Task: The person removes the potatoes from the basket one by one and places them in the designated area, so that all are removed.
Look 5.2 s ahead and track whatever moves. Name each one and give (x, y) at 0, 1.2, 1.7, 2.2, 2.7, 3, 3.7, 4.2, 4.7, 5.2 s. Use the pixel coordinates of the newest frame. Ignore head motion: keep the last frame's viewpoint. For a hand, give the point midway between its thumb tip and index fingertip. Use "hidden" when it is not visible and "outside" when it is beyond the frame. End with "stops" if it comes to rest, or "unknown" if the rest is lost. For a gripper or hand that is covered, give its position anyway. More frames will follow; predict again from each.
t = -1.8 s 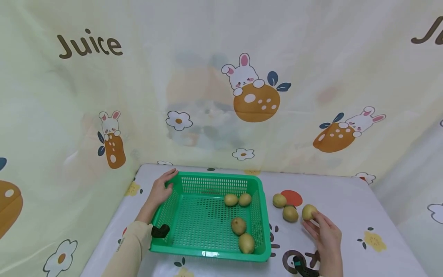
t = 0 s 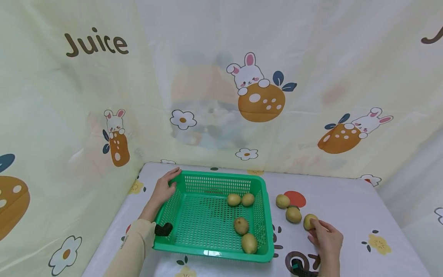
right hand: (319, 218) (310, 193) (269, 175) (249, 177) (244, 180) (244, 182) (241, 186) (236, 192) (234, 195) (234, 195)

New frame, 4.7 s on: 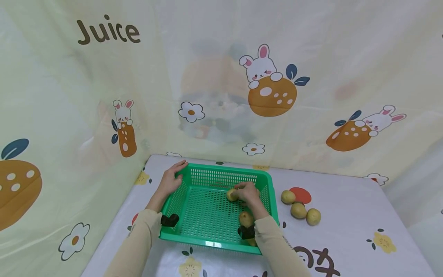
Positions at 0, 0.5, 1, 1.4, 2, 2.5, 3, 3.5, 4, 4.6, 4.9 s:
oval yellow potato: (233, 195) (231, 196) (230, 196) (229, 197) (231, 189) (236, 186) (242, 188) (248, 188) (253, 188) (263, 189) (270, 190)
right hand: (240, 189) (240, 190) (238, 191) (237, 191) (239, 185) (244, 183) (251, 184) (258, 184) (263, 185) (272, 186) (279, 186)

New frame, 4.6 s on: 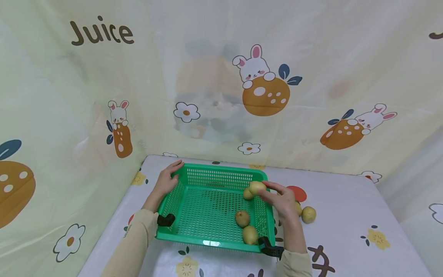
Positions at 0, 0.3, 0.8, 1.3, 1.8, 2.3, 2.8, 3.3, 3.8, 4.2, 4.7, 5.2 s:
oval yellow potato: (258, 188) (265, 188) (274, 191) (282, 194) (293, 200) (305, 207) (318, 218) (320, 224) (319, 227) (319, 228) stops
right hand: (267, 184) (274, 185) (283, 187) (291, 190) (300, 196) (312, 203) (323, 213) (326, 219) (326, 223) (324, 223) (326, 225) (337, 221)

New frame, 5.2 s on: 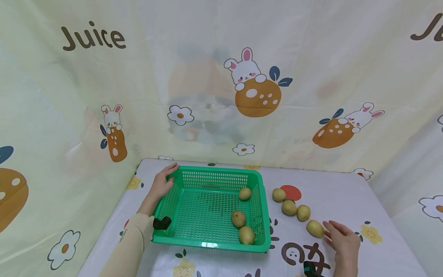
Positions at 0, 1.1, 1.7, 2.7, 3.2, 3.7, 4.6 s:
yellow potato: (245, 194) (245, 194) (245, 194) (245, 194) (245, 194) (242, 195) (230, 195)
right hand: (331, 218) (295, 189) (271, 177) (250, 177) (250, 177) (248, 178) (243, 188)

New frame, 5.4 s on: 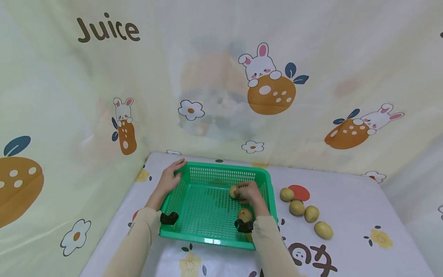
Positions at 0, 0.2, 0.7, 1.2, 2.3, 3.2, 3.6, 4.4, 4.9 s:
yellow potato: (235, 192) (235, 193) (236, 185) (249, 183) (269, 185) (337, 223) (348, 237) (344, 247) (342, 248)
right hand: (242, 187) (243, 187) (244, 182) (257, 179) (279, 183) (343, 218) (355, 233) (354, 244) (351, 245)

